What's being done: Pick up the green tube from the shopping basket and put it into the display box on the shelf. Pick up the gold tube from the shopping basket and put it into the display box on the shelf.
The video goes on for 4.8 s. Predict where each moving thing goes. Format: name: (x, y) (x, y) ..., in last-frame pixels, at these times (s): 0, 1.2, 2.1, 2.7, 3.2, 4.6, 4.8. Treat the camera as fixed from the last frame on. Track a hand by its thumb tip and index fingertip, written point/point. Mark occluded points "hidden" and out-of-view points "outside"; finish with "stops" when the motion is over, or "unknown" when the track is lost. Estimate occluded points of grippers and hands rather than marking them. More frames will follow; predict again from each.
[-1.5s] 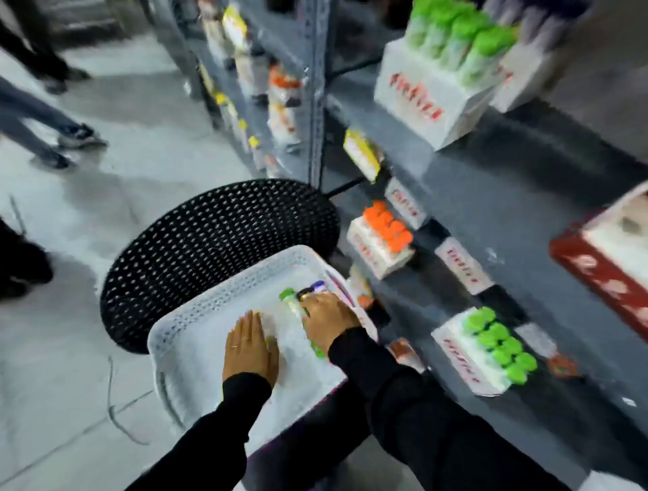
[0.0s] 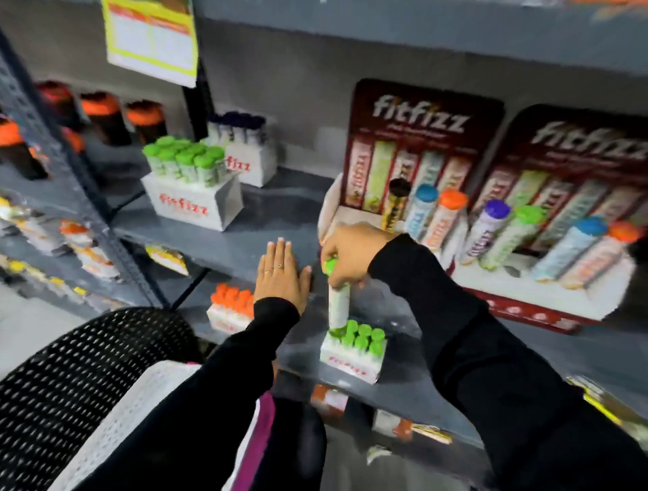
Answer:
green tube: (338, 298) (447, 274) (368, 203) stops
gold tube: hidden hidden hidden hidden (193, 406) (230, 386) (270, 353)
left hand: (307, 266)/(285, 245) (320, 277)/(303, 257) (321, 275)/(305, 254) (320, 275)/(305, 255) (301, 308)/(284, 296) (208, 420)/(181, 408) (247, 360)/(229, 340)
right hand: (327, 279)/(329, 273) (448, 241)/(448, 225) (383, 172)/(378, 172) (374, 178)/(377, 180) (305, 241)/(308, 247) (222, 373)/(221, 368) (265, 342)/(269, 341)

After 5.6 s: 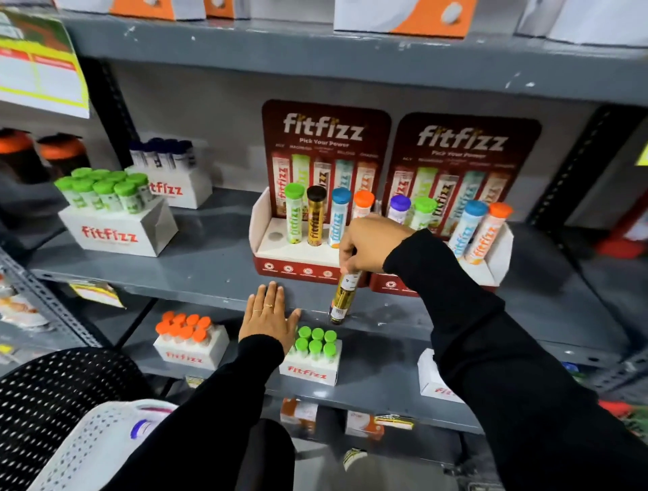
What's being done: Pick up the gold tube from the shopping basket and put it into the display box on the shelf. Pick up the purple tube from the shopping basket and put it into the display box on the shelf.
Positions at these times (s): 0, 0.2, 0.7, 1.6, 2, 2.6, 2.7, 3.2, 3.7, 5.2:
gold tube: (345, 292) (357, 285) (376, 273) (439, 227) (434, 232) (444, 236) stops
purple tube: (145, 430) (145, 430) (145, 430) (145, 430) (145, 430) (145, 430) (145, 430) (150, 429) (155, 429) (270, 198)
left hand: (297, 305)/(277, 282) (296, 306)/(277, 282) (296, 307)/(277, 283) (297, 304)/(276, 282) (296, 305)/(277, 282) (236, 374)/(212, 357) (197, 419)/(171, 419) outside outside (257, 280)/(241, 261)
right hand: (344, 265)/(341, 263) (355, 265)/(350, 244) (386, 252)/(374, 242) (463, 201)/(459, 189) (460, 214)/(453, 203) (229, 312)/(226, 318) (189, 351)/(189, 361) (140, 436)/(135, 420) (141, 422)/(148, 413) (257, 173)/(276, 171)

